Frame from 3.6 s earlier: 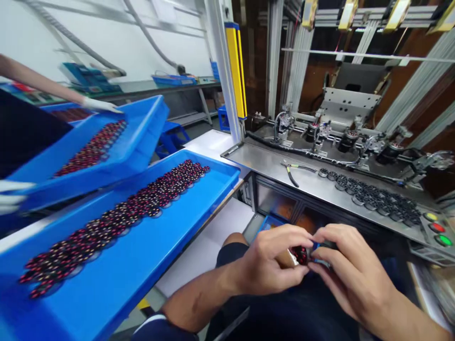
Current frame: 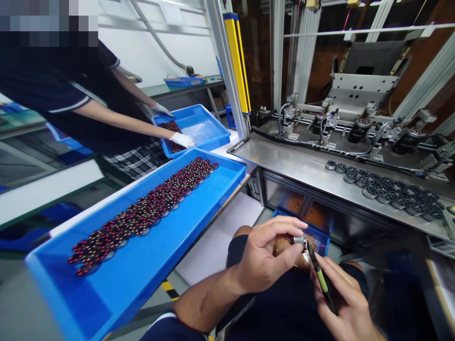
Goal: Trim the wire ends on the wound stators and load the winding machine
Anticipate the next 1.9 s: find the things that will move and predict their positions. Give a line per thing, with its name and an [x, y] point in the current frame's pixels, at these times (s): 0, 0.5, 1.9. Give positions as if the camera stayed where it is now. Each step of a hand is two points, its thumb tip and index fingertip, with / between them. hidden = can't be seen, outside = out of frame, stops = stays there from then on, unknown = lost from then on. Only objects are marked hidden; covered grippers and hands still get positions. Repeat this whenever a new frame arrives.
left hand: [300, 249]/[304, 237] [304, 257]/[308, 248] [292, 247]/[297, 242]
right hand: [322, 289]/[317, 255] [326, 289]/[317, 254] [327, 316]/[312, 265]

